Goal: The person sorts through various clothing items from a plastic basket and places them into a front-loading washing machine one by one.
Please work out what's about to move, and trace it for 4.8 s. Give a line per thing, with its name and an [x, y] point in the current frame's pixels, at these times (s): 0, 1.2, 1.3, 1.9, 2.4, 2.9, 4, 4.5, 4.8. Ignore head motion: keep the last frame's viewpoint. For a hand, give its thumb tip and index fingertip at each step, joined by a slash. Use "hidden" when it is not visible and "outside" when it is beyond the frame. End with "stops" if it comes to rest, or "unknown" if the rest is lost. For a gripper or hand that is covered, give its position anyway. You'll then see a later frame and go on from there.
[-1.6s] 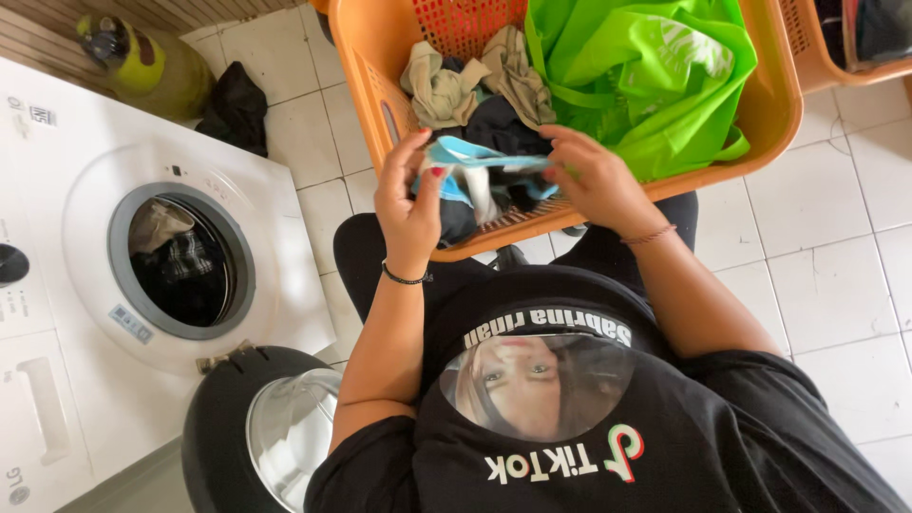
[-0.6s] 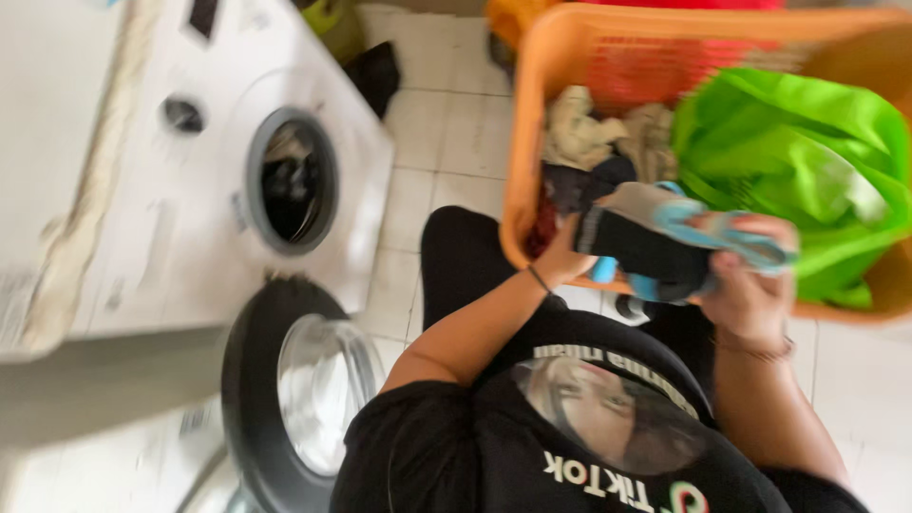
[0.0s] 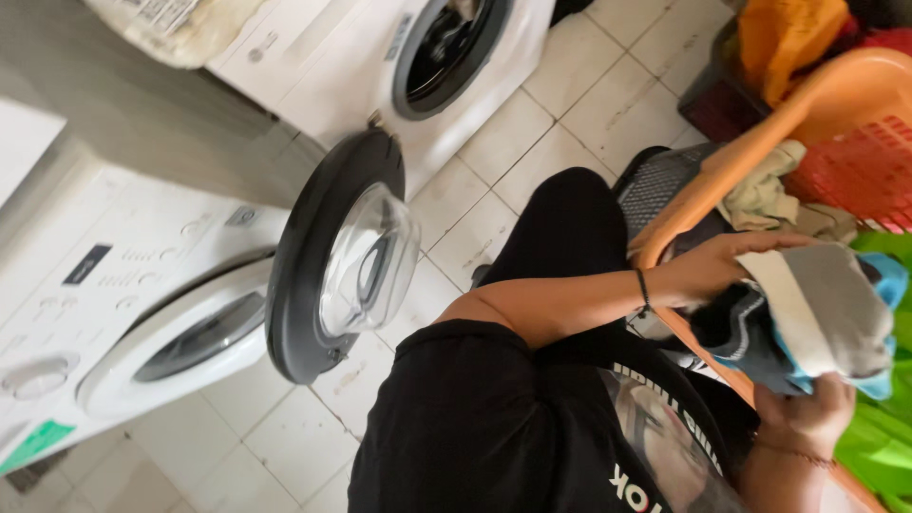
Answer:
light blue, grey and black underwear: [798, 316] [472, 78] [451, 30] [538, 21] [735, 3] stops
navy blue underwear: [738, 243] [738, 243] [738, 243] [738, 243] [738, 243] [738, 243] [839, 240] [773, 267] [778, 262]
left hand: [783, 279]/[813, 248] [486, 102]/[483, 100] [457, 74]/[441, 75] [497, 118]/[497, 104] [699, 227]/[736, 192] [663, 263]/[693, 249] [665, 267]/[693, 219] [650, 249]/[658, 240] [668, 149]/[671, 151]
right hand: [828, 359]/[815, 327] [676, 290]/[688, 252] [672, 293]/[684, 256] [632, 300]/[644, 264] [654, 315]/[664, 290] [697, 291]/[700, 277] [911, 315]/[866, 261] outside outside

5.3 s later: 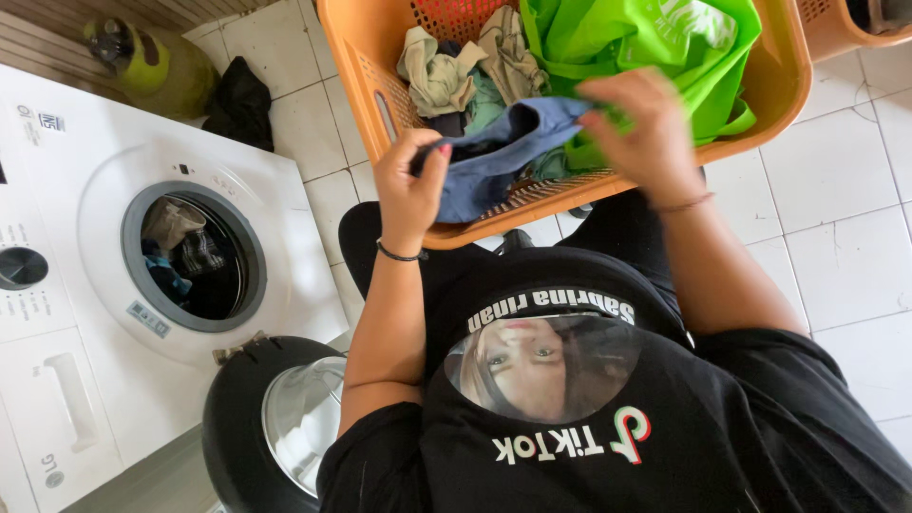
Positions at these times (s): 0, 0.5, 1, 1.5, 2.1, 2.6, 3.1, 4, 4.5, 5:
navy blue underwear: [499, 154] [502, 156] [494, 155] [456, 144] [554, 114] [553, 132] [325, 190] hidden hidden hidden
orange plastic laundry basket with clothes and green bag: [563, 83] [563, 83] [563, 83] [563, 83] [563, 83] [563, 83] [563, 83] [563, 83] [563, 83] [525, 94]
left hand: [444, 144]/[440, 145] [454, 166]/[431, 137] [473, 148]/[473, 132] [398, 154]/[392, 134] [447, 124]/[418, 88] [551, 163]/[524, 119] [308, 211]/[300, 205] [294, 236]/[293, 240] [267, 292]/[257, 285] [238, 417]/[193, 438]
right hand: [587, 117]/[592, 88] [582, 110]/[586, 97] [552, 134]/[540, 76] [542, 138]/[531, 116] [632, 128]/[625, 108] [576, 163]/[559, 121] [522, 160]/[507, 148] [508, 177]/[492, 166] [498, 236]/[470, 205] [566, 219]/[541, 187]

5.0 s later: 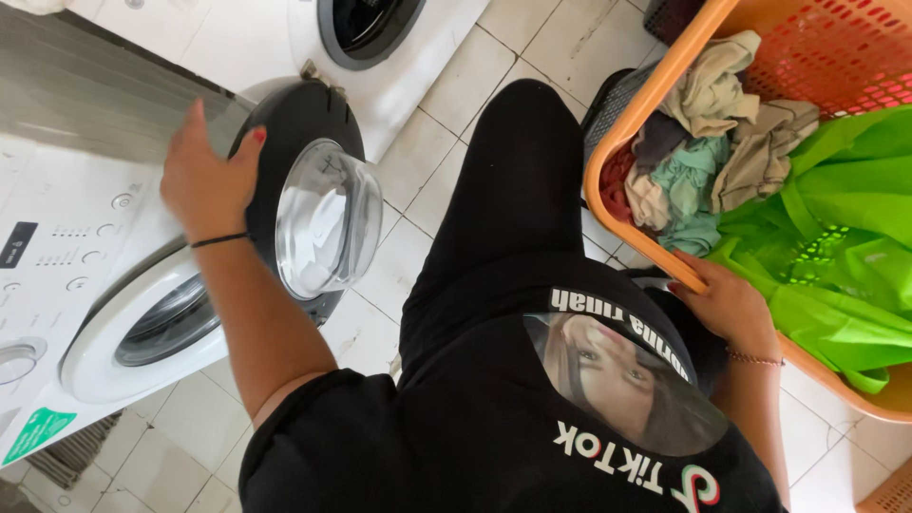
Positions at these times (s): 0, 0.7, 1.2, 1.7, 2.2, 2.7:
orange plastic laundry basket with clothes and green bag: [777, 192] [834, 186] [889, 175] [865, 135] [843, 158] [825, 170]
round black washing machine door with glass window: [306, 211] [311, 206] [326, 212] [349, 195] [395, 144] [398, 18]
left hand: [266, 138]/[201, 104] [267, 190]/[228, 195] [276, 202]/[236, 216] [299, 172]/[265, 193] [347, 121]/[331, 142] [333, 3]/[335, 83]
right hand: [671, 287]/[677, 249] [695, 313]/[681, 272] [692, 325]/[673, 276] [718, 310]/[685, 251] [686, 313]/[663, 253] [658, 309]/[654, 251]

